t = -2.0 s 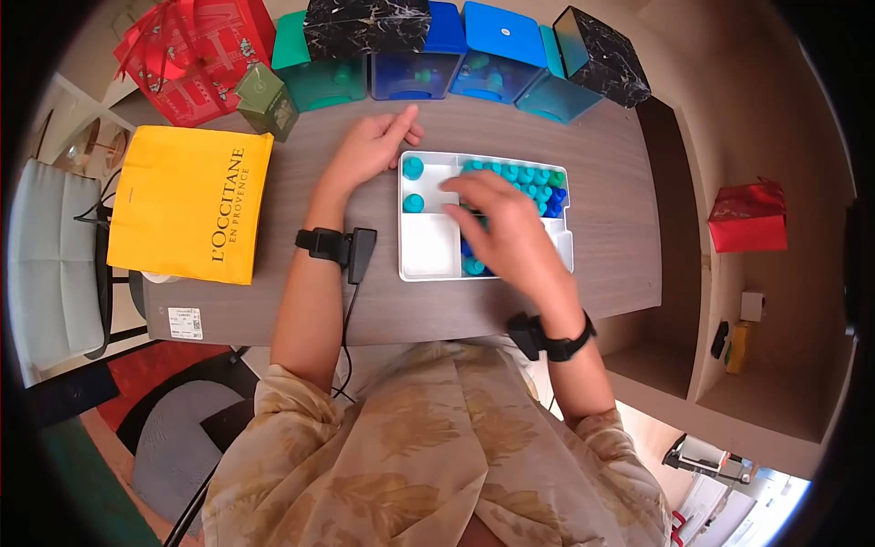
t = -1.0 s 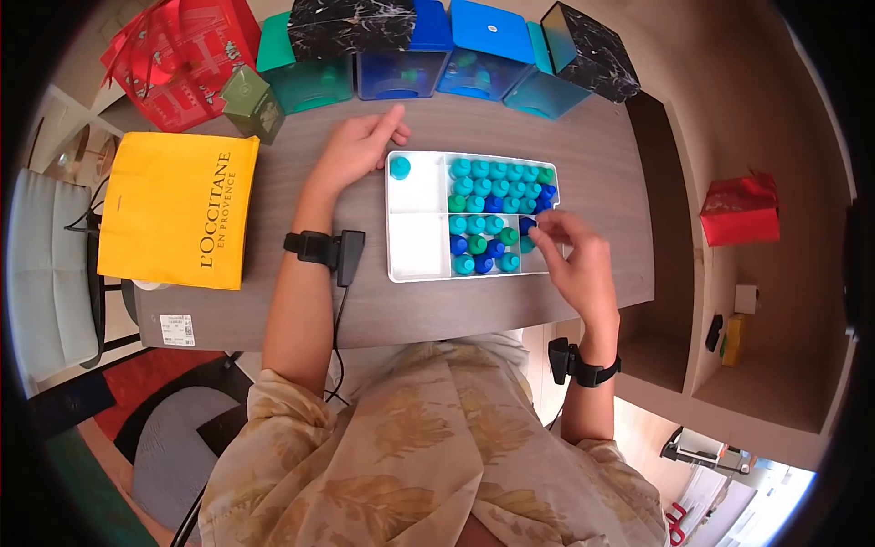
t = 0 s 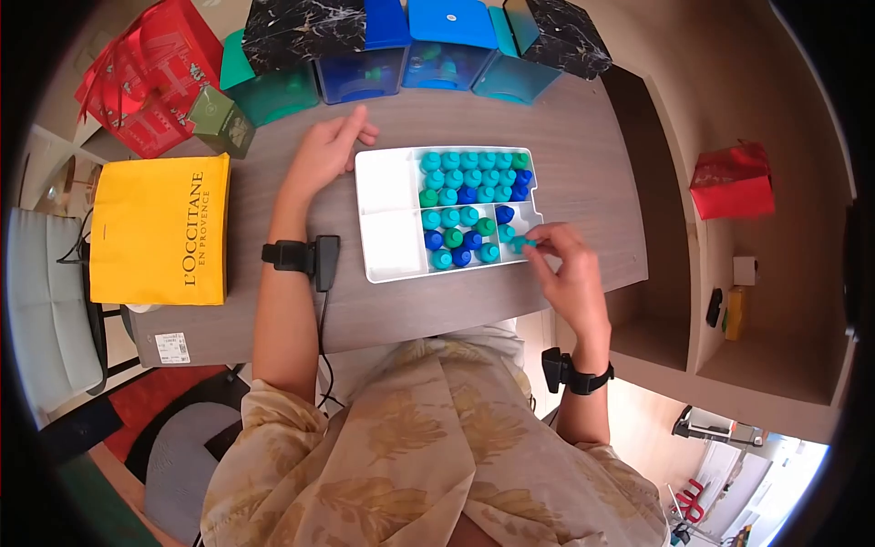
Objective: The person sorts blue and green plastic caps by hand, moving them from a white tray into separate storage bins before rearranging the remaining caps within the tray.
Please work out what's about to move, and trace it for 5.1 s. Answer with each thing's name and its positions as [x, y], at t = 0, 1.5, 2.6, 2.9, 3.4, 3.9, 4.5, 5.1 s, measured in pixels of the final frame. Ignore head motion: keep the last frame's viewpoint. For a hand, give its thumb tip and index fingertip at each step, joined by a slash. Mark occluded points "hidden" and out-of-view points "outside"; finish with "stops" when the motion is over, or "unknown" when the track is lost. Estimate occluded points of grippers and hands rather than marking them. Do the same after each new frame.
blue plastic cap: [524, 178] [522, 176] [524, 238] stops
green plastic cap: [521, 160] [521, 160] [521, 160] [520, 160] [552, 217] [533, 226] stops
teal plastic cap: [502, 194] [502, 194] [502, 194] [502, 194] [502, 194] [502, 194] [502, 194] [529, 228]
right hand: [531, 248]/[534, 237] [532, 183]/[537, 175] [539, 186]/[542, 175] [526, 167]/[529, 154] [563, 226]/[570, 213] [545, 237]/[546, 221] [536, 207]/[536, 191] [545, 231]/[547, 219]

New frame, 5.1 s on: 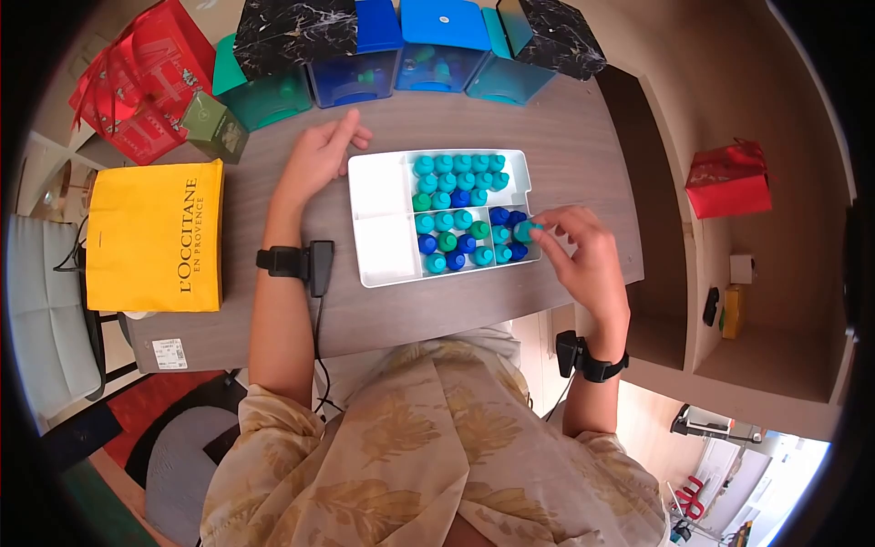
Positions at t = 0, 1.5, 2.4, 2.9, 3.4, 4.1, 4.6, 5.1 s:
teal plastic cap: [524, 231] [510, 163] stops
teal plastic cap: [499, 181] [499, 181] [518, 233] [522, 193] [496, 178] stops
teal plastic cap: [479, 197] [479, 197] [479, 197] [479, 197] [479, 197] [520, 234] [520, 237] [515, 180]
right hand: [539, 234]/[542, 223] [522, 169]/[522, 157] [531, 240]/[530, 224] [539, 200]/[539, 185] [507, 188]/[510, 176] [533, 243]/[535, 224] [531, 247]/[531, 229] [526, 184]/[524, 172]

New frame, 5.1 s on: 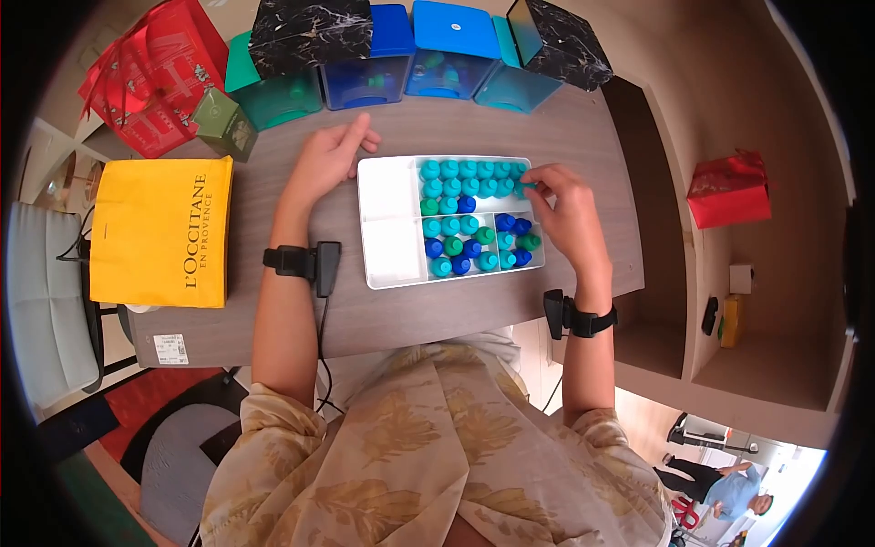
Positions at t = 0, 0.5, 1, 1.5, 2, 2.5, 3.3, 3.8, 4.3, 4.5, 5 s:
teal plastic cap: [521, 187] [522, 187] [522, 187] [522, 187] [522, 187] [522, 187] [522, 189] [483, 203] stops
blue plastic cap: [466, 204] [464, 203] [532, 225] [521, 229] [529, 233] [466, 203] stops
right hand: [532, 191]/[530, 179] [478, 204]/[483, 197] [545, 232]/[550, 217] [535, 243]/[537, 218] [530, 244]/[537, 221] [474, 213]/[474, 196] [534, 198]/[538, 183] [498, 208]/[496, 195] [514, 199]/[514, 187] [517, 192]/[516, 185] [531, 177]/[529, 163]

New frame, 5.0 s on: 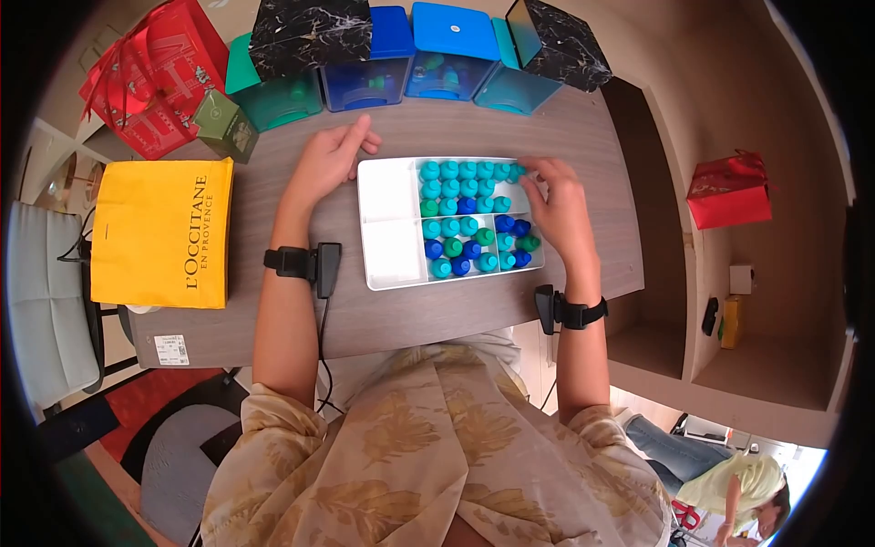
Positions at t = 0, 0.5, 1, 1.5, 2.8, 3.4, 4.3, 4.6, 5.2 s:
teal plastic cap: [506, 242] [506, 242] [506, 241] [518, 172] stops
teal plastic cap: [507, 260] [507, 260] [507, 260] [507, 260] [519, 192] stops
teal plastic cap: [515, 172] [504, 187] stops
teal plastic cap: [487, 261] [487, 261] [487, 261] [487, 261] [487, 261] [485, 261] [520, 205] stops
teal plastic cap: [468, 226] [468, 226] [468, 226] [468, 226] [468, 226] [468, 226] [468, 226] [468, 225] [543, 206]
right hand: [531, 178]/[529, 164] [523, 186]/[520, 175] [518, 244]/[518, 232] [527, 178]/[523, 167] [529, 199]/[532, 185] [495, 266]/[495, 254] [521, 217]/[523, 202] [486, 236]/[485, 221] [559, 212]/[561, 197]

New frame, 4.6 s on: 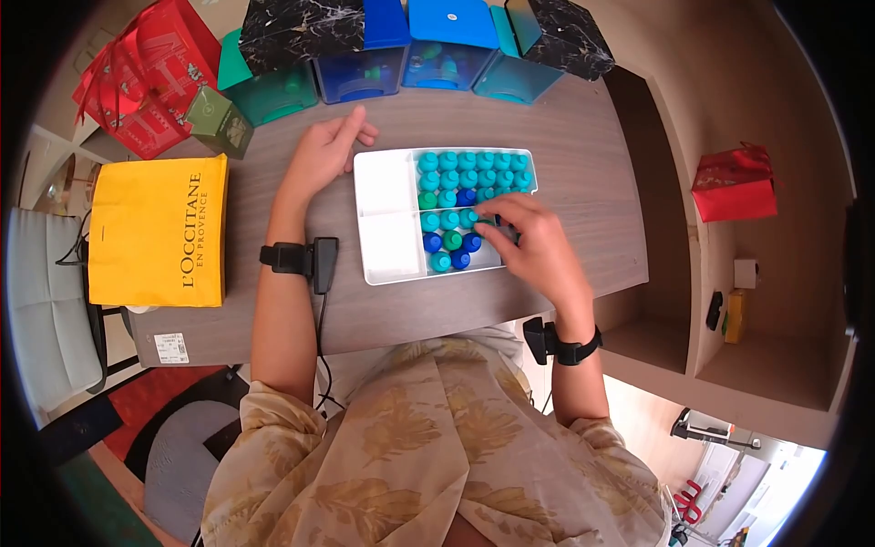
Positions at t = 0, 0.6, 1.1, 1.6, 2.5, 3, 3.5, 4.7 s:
teal plastic cap: [468, 217] [545, 197] [507, 242] [508, 252] stops
blue plastic cap: [472, 242] [472, 242] [472, 242] [472, 242] [472, 242] [470, 243] [467, 218] [468, 217]
right hand: [485, 229]/[485, 213] [561, 204]/[563, 189] [521, 245]/[519, 235] [520, 234]/[518, 221] [536, 230]/[534, 219] [480, 253]/[476, 239] [483, 224]/[480, 213] [463, 251]/[459, 236]

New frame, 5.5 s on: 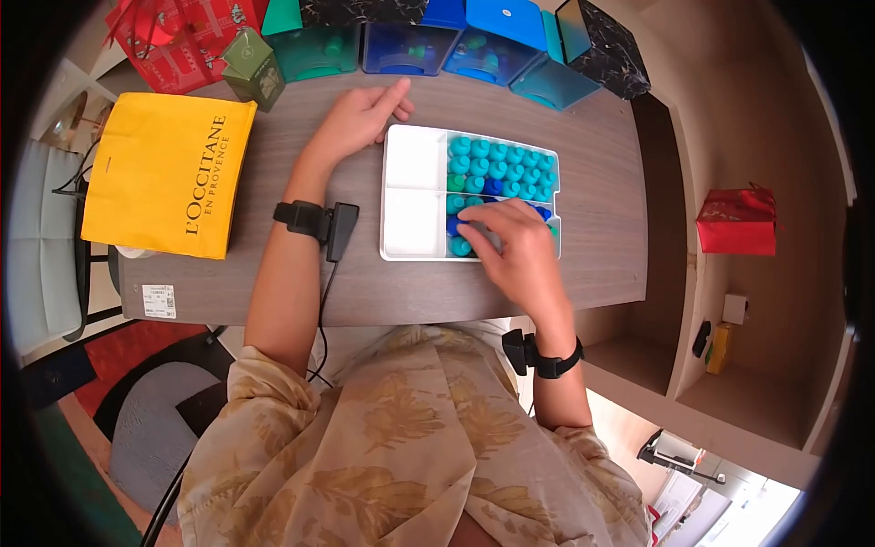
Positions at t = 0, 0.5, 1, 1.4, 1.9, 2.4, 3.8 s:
blue plastic cap: [455, 226] [495, 247] stops
teal plastic cap: [454, 204] [454, 204] [454, 204] [460, 203] [467, 229] [477, 231] hidden
left hand: [408, 82]/[406, 112] [407, 84]/[406, 112] [427, 101]/[419, 102] [471, 214]/[463, 193] [480, 238]/[472, 221] [491, 216]/[488, 201] [516, 228]/[517, 212]
right hand: [469, 230]/[472, 218] [511, 252]/[506, 240] [599, 141]/[591, 132] [560, 108]/[548, 105] [562, 110]/[551, 106] [559, 112]/[547, 107] [651, 154]/[633, 117]

